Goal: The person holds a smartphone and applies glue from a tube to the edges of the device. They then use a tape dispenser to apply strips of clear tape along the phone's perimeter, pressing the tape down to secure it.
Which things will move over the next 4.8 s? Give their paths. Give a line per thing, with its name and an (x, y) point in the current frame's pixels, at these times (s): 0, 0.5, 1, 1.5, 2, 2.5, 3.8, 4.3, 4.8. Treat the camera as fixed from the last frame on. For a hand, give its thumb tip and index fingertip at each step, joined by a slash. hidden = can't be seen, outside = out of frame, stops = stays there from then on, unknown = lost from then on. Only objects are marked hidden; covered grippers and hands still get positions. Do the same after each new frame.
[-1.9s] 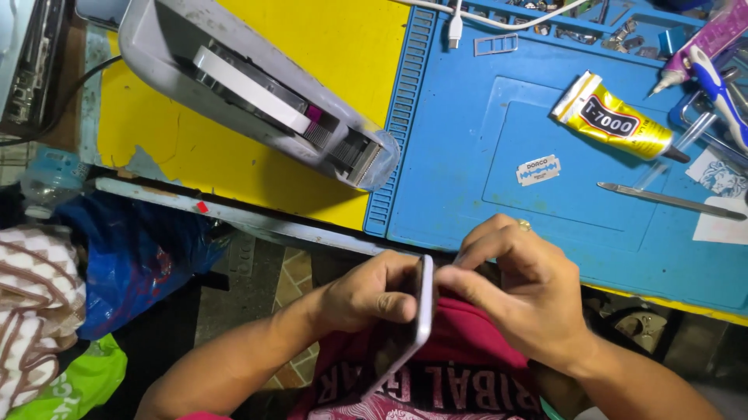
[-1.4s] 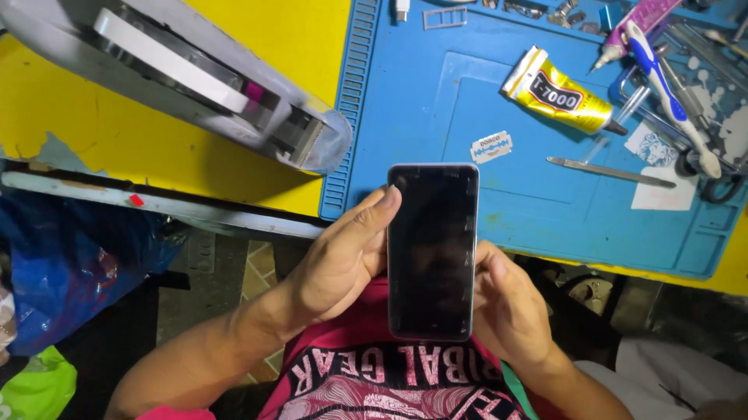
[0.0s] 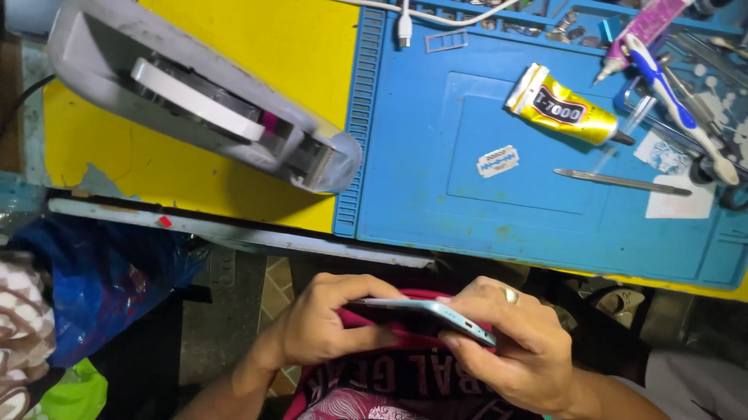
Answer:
light blue smartphone: (421, 317) (391, 276) (338, 271) (315, 276) (337, 279) (334, 284) (386, 326) stops
strip of clear tape: hidden hidden hidden hidden (331, 171) (351, 176) (407, 328) (409, 322) (403, 319)
left hand: (396, 339)/(404, 307) (379, 280)/(382, 266) (326, 269)/(335, 267) (308, 269)/(294, 281) (333, 277)/(323, 283) (331, 279)/(319, 288) (396, 336)/(368, 326) (396, 317)/(352, 319) (391, 325)/(363, 321)
right hand: (444, 333)/(441, 307) (391, 293)/(392, 264) (356, 202)/(345, 142) (305, 183)/(299, 169) (340, 179)/(343, 179) (362, 179)/(359, 177) (413, 332)/(428, 333) (415, 328)/(425, 330) (407, 322)/(409, 326)

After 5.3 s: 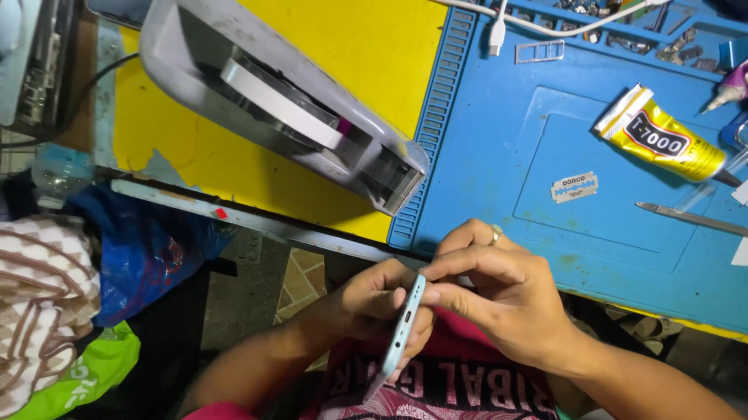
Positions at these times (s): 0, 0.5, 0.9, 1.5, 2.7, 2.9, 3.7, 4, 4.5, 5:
light blue smartphone: (400, 336) (371, 344) (353, 330) (372, 312) (406, 334) (416, 337) (425, 341) (430, 342) (426, 353) (423, 367)
strip of clear tape: hidden hidden hidden (403, 202) (433, 364) (438, 371) (449, 376) (450, 372) hidden hidden
left hand: (401, 299)/(409, 332) (376, 317)/(390, 325) (361, 342)/(363, 317) (385, 324)/(386, 301) (416, 372)/(377, 332) (424, 386)/(377, 327) (440, 380)/(385, 331) (439, 383)/(394, 333) (427, 391)/(420, 347) (410, 405)/(421, 363)
right hand: (425, 303)/(425, 280) (437, 235)/(445, 218) (397, 215)/(382, 184) (417, 210)/(416, 206) (443, 368)/(454, 374) (445, 377)/(457, 380) (453, 379)/(461, 382) (454, 375)/(456, 379) (441, 384)/(453, 380) (429, 396)/(467, 345)

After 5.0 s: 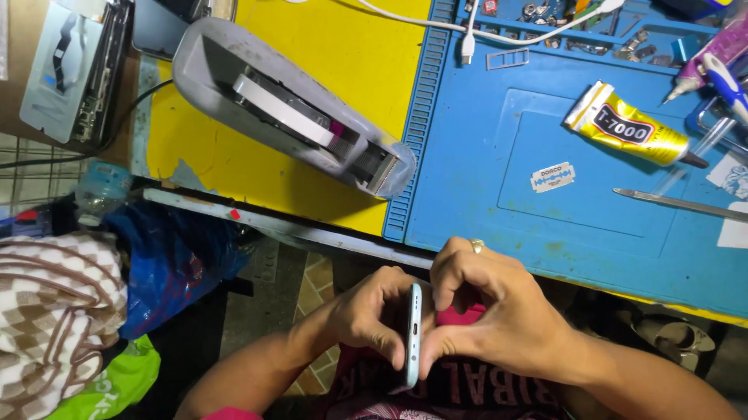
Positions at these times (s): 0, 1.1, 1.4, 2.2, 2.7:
light blue smartphone: (413, 334) (542, 306) (566, 298) (551, 299) (567, 301)
left hand: (399, 364)/(413, 336) (511, 320)/(529, 292) (522, 325)/(550, 293) (480, 278)/(471, 272) (465, 263)/(466, 283)
right hand: (417, 357)/(450, 310) (620, 311)/(564, 274) (625, 293)/(537, 254) (613, 304)/(508, 272) (593, 335)/(524, 261)

